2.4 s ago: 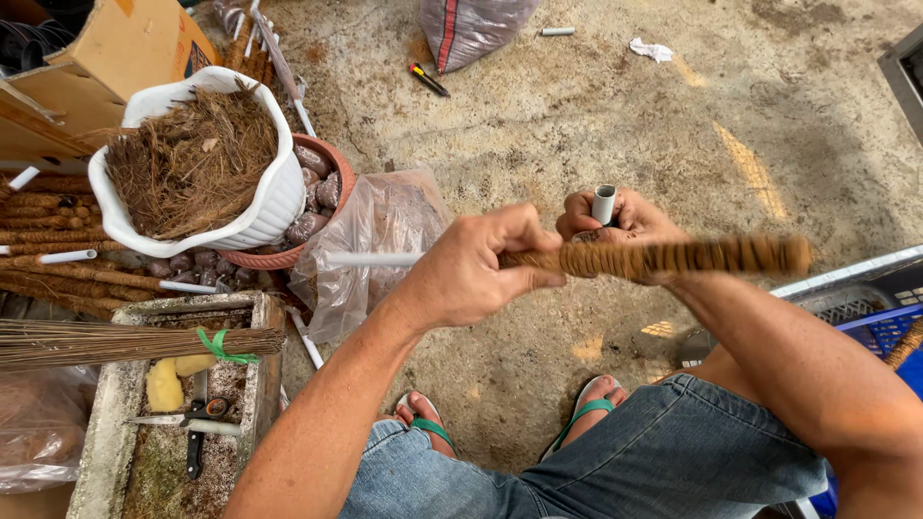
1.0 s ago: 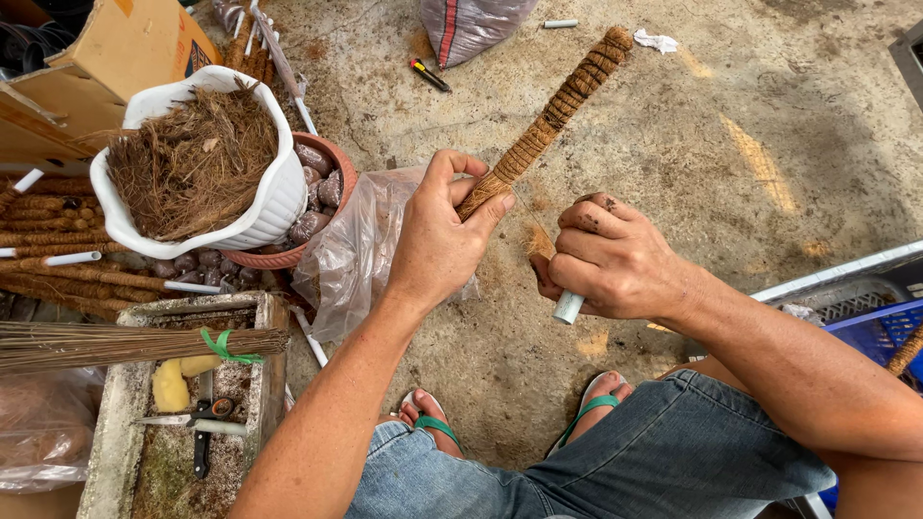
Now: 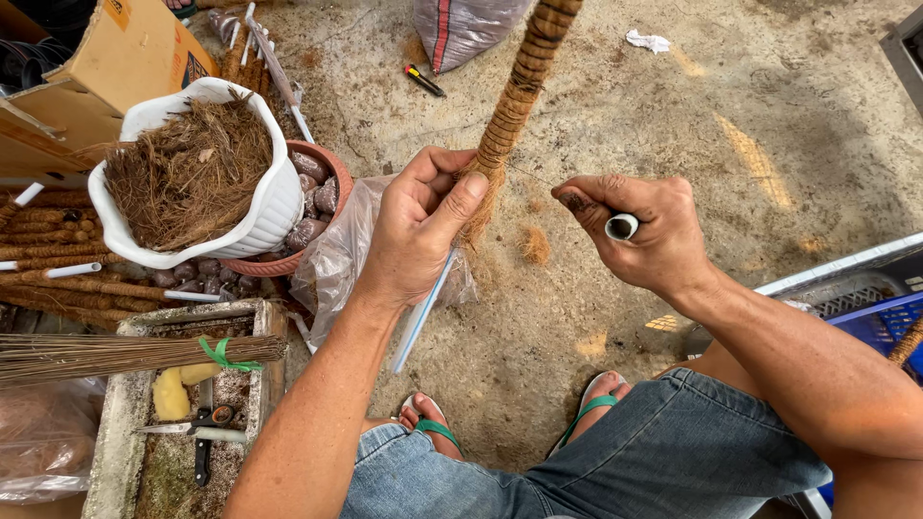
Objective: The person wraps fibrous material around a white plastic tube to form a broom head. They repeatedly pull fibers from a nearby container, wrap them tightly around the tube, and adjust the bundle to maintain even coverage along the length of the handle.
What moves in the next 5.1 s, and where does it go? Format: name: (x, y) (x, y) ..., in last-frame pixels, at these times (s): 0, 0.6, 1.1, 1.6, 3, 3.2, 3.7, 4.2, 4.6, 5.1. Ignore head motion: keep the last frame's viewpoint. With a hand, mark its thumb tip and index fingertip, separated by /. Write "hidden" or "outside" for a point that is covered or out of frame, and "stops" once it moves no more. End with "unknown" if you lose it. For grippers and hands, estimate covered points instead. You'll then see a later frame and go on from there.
white pipe wrapped in brown coir: (485, 176) (491, 209) (516, 249) (545, 271) (616, 157) (643, 157) (652, 166) (592, 155) (587, 161) (577, 182)
short pipe spool of black thread: (622, 228) (574, 283) (605, 258) (632, 222) (669, 169) (689, 173) (696, 194) (680, 178) (628, 222) (608, 245)
left hand: (479, 182)/(485, 165) (514, 212)/(500, 202) (532, 260)/(526, 263) (558, 292)/(546, 280) (593, 162)/(618, 175) (614, 175)/(637, 177) (611, 195)/(642, 210) (572, 180)/(598, 193) (582, 181)/(584, 155) (591, 192)/(575, 168)
right hand: (566, 203)/(563, 190) (559, 284)/(535, 238) (567, 243)/(552, 240) (592, 256)/(574, 246) (615, 177)/(603, 171) (633, 180)/(621, 165) (641, 197)/(629, 180) (658, 179)/(648, 187) (597, 224)/(621, 219) (582, 260)/(606, 237)

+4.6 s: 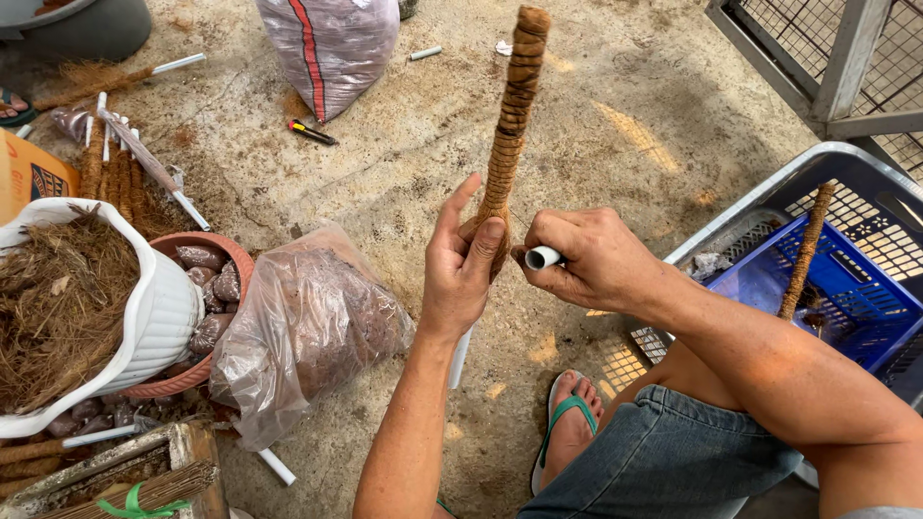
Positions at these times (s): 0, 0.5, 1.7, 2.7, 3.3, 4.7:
white pipe wrapped in brown coir: (495, 202) (492, 221) (507, 296) (477, 214) (490, 242) (485, 213)
short pipe spool of black thread: (554, 255) (541, 280) (586, 237) (544, 272) (548, 317) (560, 241)
left hand: (495, 226)/(490, 193) (508, 230)/(486, 206) (547, 317)/(544, 291) (488, 229)/(488, 216) (503, 246)/(494, 228) (482, 237)/(481, 210)
right hand: (523, 265)/(545, 254) (520, 301)/(536, 273) (562, 273)/(581, 255) (524, 298)/(533, 274) (544, 314)/(552, 301) (526, 259)/(541, 259)

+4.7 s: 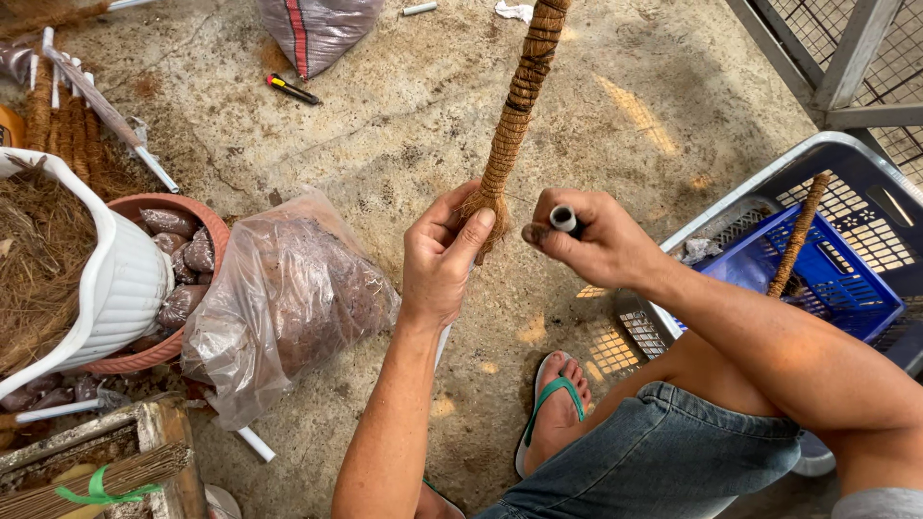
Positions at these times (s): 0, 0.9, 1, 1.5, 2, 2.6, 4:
white pipe wrapped in brown coir: (490, 192) (486, 227) (486, 238) (504, 272) (549, 258) (503, 198) (505, 189)
short pipe spool of black thread: (570, 225) (548, 304) (550, 301) (589, 235) (590, 211) (586, 227) (589, 175)
left hand: (487, 218)/(486, 189) (502, 227)/(502, 223) (507, 229)/(508, 229) (538, 278)/(542, 283) (544, 278)/(535, 272) (481, 223)/(484, 210) (495, 223)/(496, 209)
right hand: (533, 243)/(548, 244) (548, 307)/(556, 295) (544, 301)/(553, 291) (554, 256)/(576, 238) (564, 235)/(583, 235) (540, 246)/(573, 241) (563, 170)/(570, 186)

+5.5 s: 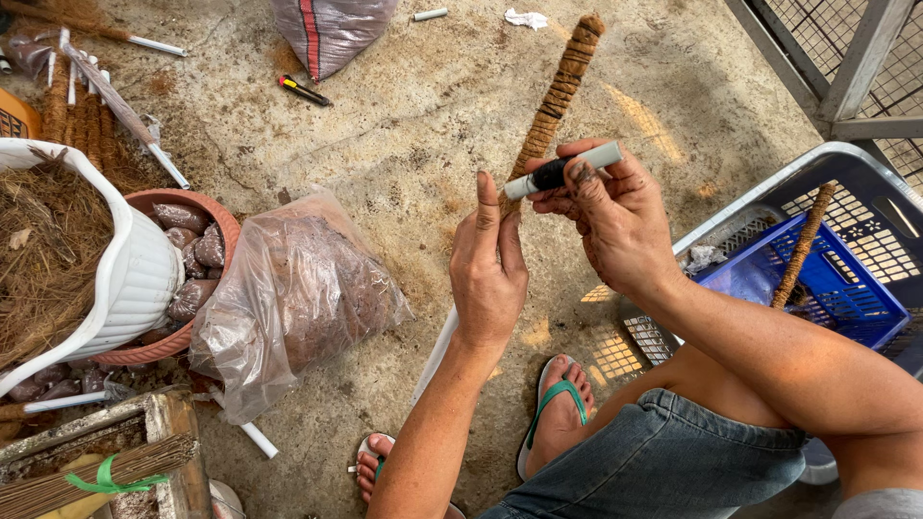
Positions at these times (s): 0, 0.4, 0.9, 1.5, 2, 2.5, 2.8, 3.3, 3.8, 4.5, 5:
white pipe wrapped in brown coir: (512, 199) (526, 208) (527, 203) (490, 194) (516, 198) (524, 198) (515, 192) (468, 175) (478, 192) (500, 201) (514, 200)
short pipe spool of black thread: (557, 172) (551, 191) (532, 203) (526, 240) (558, 174) (536, 203) (522, 208) (578, 215) (665, 177) (593, 228) (586, 241)
left hand: (516, 220)/(481, 176) (527, 234)/(523, 189) (525, 238)/(510, 197) (495, 218)/(447, 178) (523, 229)/(492, 196) (522, 239)/(516, 199) (518, 231)/(490, 196) (477, 207)/(429, 163) (467, 225)/(478, 204) (482, 233)/(483, 213) (509, 219)/(500, 205)
right hand: (583, 169)/(564, 154) (557, 185)/(538, 155) (526, 243)/(526, 152) (542, 266)/(510, 209) (566, 187)/(572, 148) (532, 237)/(545, 147) (534, 252)/(552, 136) (572, 245)/(553, 218) (628, 185)/(661, 185) (538, 231)/(579, 238) (550, 240)/(571, 253)

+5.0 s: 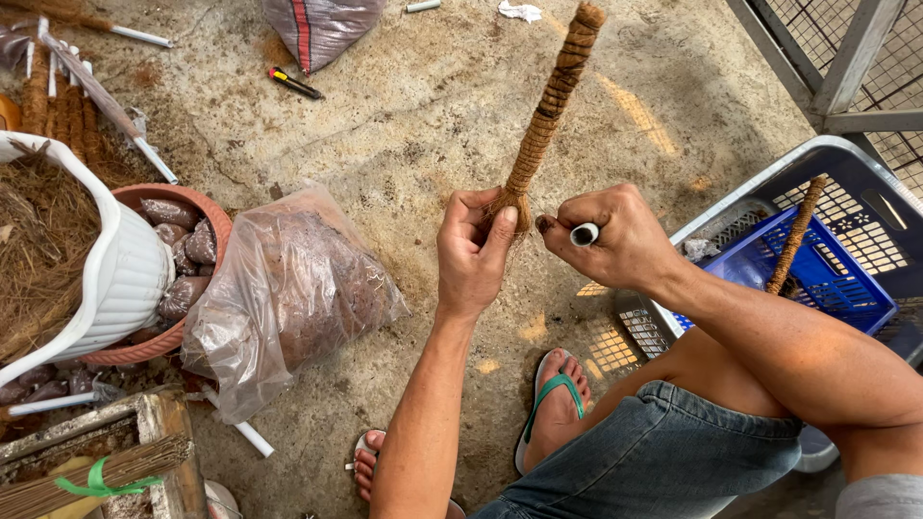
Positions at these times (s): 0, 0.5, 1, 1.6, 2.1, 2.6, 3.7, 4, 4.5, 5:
white pipe wrapped in brown coir: (515, 192) (536, 198) (594, 177) (671, 155) (629, 131) (594, 149) (549, 203) (541, 207) (545, 202) (537, 207)
short pipe spool of black thread: (587, 234) (593, 186) (629, 172) (719, 156) (671, 132) (640, 141) (589, 212) (578, 216) stops
small tuft of coir fiber: (452, 235) (452, 235) (453, 224) (453, 218) (471, 166) (502, 232) (434, 275) (437, 278) (479, 330) (476, 330)
left hand: (510, 211)/(501, 198) (537, 224)/(522, 208) (471, 232)/(456, 209) (447, 241)/(461, 214) (468, 169)/(474, 160) (486, 230)/(459, 202) (463, 286)/(433, 233) (455, 287)/(446, 242) (504, 340)/(506, 315) (499, 328)/(500, 312)
right hand: (551, 232)/(572, 245) (551, 189)/(569, 213) (605, 179)/(596, 182) (692, 156)/(694, 189) (642, 129)/(646, 166) (605, 143)/(608, 175) (555, 229)/(554, 220) (544, 233)/(568, 236) (549, 226)/(550, 218) (544, 230)/(547, 224)

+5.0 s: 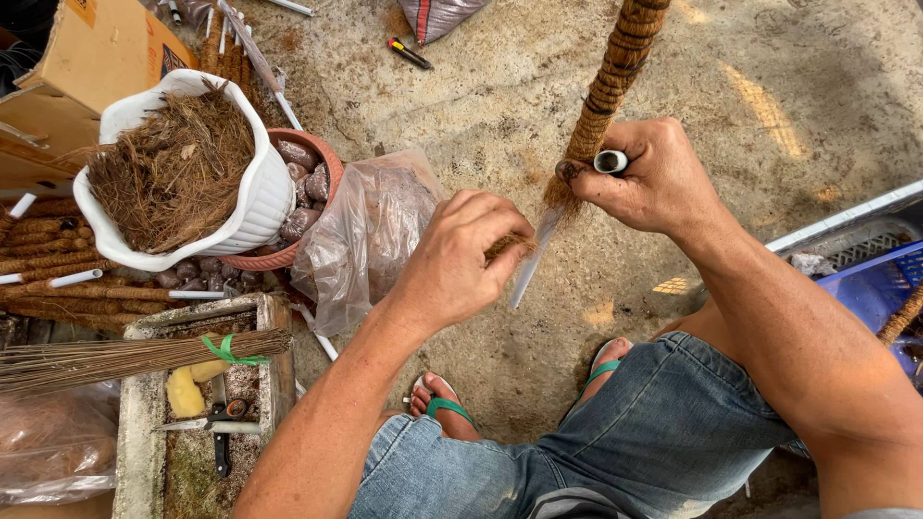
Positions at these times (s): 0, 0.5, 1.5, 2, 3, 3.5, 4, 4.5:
white pipe wrapped in brown coir: (578, 156) (580, 156) (576, 157) (569, 163) (567, 170) (559, 180) (540, 186) (534, 182)
short pipe spool of black thread: (614, 163) (616, 162) (610, 164) (604, 170) (600, 181) (592, 190) (600, 182) (597, 197)
small tuft of coir fiber: (503, 249) (504, 241) (505, 246) (524, 242) (528, 244) (531, 251) (525, 255) (512, 253)
left hand: (523, 251)/(525, 237) (509, 242)/(512, 226) (519, 248)/(516, 234) (545, 245)/(535, 232) (549, 231)/(533, 187) (552, 240)/(536, 198) (540, 235)/(529, 199) (530, 238)/(518, 197)
right hand: (582, 177)/(586, 173) (583, 175)/(598, 177) (577, 179)/(588, 174) (572, 184)/(586, 185) (568, 192)/(562, 187) (560, 207)/(561, 201) (550, 222)/(563, 202) (552, 232)/(548, 203)

